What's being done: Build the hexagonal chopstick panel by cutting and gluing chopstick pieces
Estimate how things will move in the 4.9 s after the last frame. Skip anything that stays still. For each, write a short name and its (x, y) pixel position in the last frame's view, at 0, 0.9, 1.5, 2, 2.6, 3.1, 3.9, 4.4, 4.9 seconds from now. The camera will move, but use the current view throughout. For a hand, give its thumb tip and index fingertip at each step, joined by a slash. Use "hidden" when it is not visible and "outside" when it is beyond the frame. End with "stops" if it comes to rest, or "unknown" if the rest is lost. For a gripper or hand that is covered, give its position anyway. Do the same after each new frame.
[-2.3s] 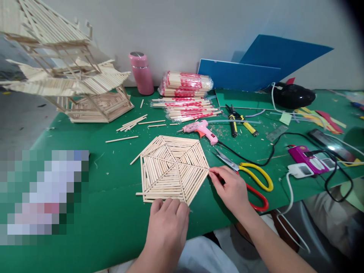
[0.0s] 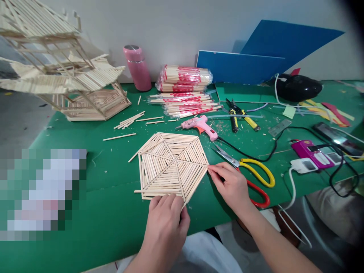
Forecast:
wooden chopstick: (197, 186) (195, 188) (196, 184) (197, 184) (198, 184) (197, 184) (197, 185) (190, 186) (185, 131)
left hand: (181, 206)/(183, 215) (181, 206)/(180, 215) (183, 205)/(184, 214) (183, 203)/(184, 214) (183, 204)/(184, 214) (183, 204)/(184, 213) (182, 202)/(184, 213) (169, 205)/(169, 216) (170, 154)/(169, 158)
right hand: (213, 172)/(207, 169) (212, 172)/(207, 168) (213, 172)/(207, 168) (213, 171)/(207, 168) (212, 172)/(207, 169) (212, 172)/(207, 169) (213, 172)/(207, 168) (236, 168)/(235, 161) (250, 171)/(248, 169)

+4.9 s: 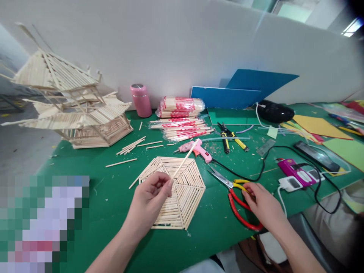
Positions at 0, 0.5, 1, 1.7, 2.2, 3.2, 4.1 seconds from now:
scissors with red and yellow handles: (239, 193) (258, 200) (216, 201) (199, 200) (199, 202) (199, 204) (199, 206)
wooden chopstick: (184, 160) (181, 157) (174, 154) (186, 164) (192, 169) (204, 179) (201, 176)
left hand: (172, 182)/(171, 186) (172, 175)/(171, 178) (166, 174)/(164, 180) (174, 182)/(173, 188) (175, 186)/(176, 191) (175, 196)/(180, 201) (173, 194)/(177, 199)
right hand: (245, 192)/(243, 189) (262, 200)/(256, 194) (216, 224)/(214, 194) (200, 227)/(201, 191) (198, 225)/(199, 197) (198, 230)/(199, 203) (200, 227)/(198, 202)

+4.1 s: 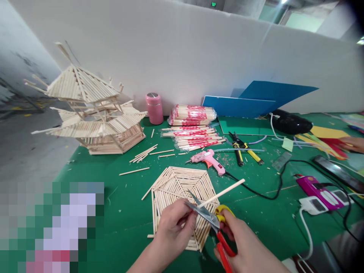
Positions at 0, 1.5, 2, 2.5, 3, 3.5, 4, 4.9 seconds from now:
left hand: (191, 212)/(196, 219) (196, 212)/(199, 217) (200, 214)/(202, 218) (197, 212)/(202, 216) (200, 212)/(203, 216) (197, 211)/(201, 218) (203, 214)/(202, 218) (201, 216)/(198, 219)
right hand: (219, 251)/(214, 220) (219, 249)/(216, 228) (220, 255)/(216, 220) (220, 255)/(217, 227) (219, 256)/(217, 227) (219, 253)/(216, 223) (221, 256)/(216, 222) (222, 261)/(219, 227)

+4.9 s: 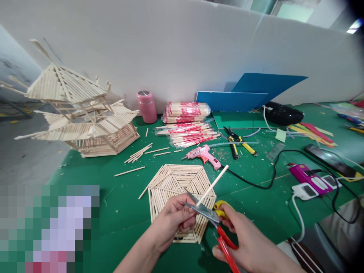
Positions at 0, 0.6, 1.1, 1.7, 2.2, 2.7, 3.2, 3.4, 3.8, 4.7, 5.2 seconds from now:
scissors with red and yellow handles: (220, 223) (217, 219) (219, 222) (218, 220) (219, 220) (241, 209) (257, 199) (256, 195) (254, 189) stops
wooden chopstick: (212, 187) (211, 183) (212, 185) (212, 184) (212, 185) (178, 161) (181, 165) (182, 166) (189, 167) (198, 196) (229, 176)
left hand: (196, 210)/(194, 213) (198, 203)/(197, 207) (197, 206)/(197, 210) (198, 206)/(199, 209) (197, 206)/(199, 210) (175, 184)/(176, 188) (179, 186)/(179, 190) (180, 187)/(180, 190) (183, 190)/(184, 194) (189, 202)/(192, 209) (186, 197)/(189, 199)
right hand: (218, 251)/(215, 219) (215, 241)/(214, 217) (218, 247)/(215, 219) (218, 244)/(213, 213) (219, 243)/(217, 222) (238, 221)/(240, 204) (264, 211)/(262, 194) (260, 205)/(262, 192) (257, 197)/(260, 185) (203, 199)/(199, 195) (228, 182)/(222, 179)

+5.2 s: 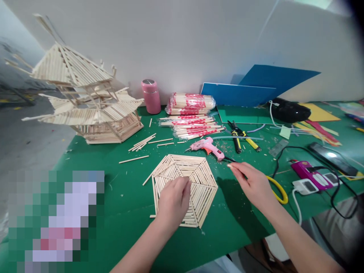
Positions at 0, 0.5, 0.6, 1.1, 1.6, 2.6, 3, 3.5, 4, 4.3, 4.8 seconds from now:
wooden chopstick: (232, 168) (208, 222) (214, 223) (218, 204) (218, 212) (210, 206) (210, 204) stops
short chopstick stub: hidden hidden hidden hidden (215, 243) (207, 237) (203, 235) (203, 236) stops
left hand: (189, 185)/(192, 187) (187, 180)/(189, 180) (191, 186)/(192, 186) (217, 232)/(212, 233) (210, 237)/(208, 246) (205, 227)/(197, 233) (203, 228)/(207, 222) (204, 222)/(206, 221) (202, 223)/(205, 220) stops
right hand: (230, 173)/(225, 170) (209, 221)/(201, 219) (211, 218)/(202, 215) (229, 202)/(223, 192) (227, 198)/(225, 197) (218, 190)/(216, 191) (218, 191)/(214, 190) (223, 200)/(214, 191) (223, 203)/(214, 191) (223, 204)/(215, 192) (224, 200)/(216, 189)

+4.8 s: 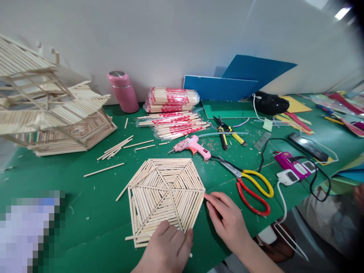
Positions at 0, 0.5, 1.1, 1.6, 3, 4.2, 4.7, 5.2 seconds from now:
short chopstick stub: (191, 256) (190, 256) (190, 255) (191, 255) (188, 251) (183, 254) (186, 257) (185, 258)
left hand: (186, 238)/(191, 233) (188, 240)/(192, 233) (188, 238)/(191, 231) (185, 239)/(190, 230) (189, 246)/(190, 237) (185, 249)/(186, 244) (184, 246)/(190, 239) (185, 239)/(189, 237)
right hand: (212, 206)/(203, 194) (209, 196)/(204, 195) (208, 203)/(201, 193) (209, 201)/(202, 191) (205, 201)/(203, 189) stops

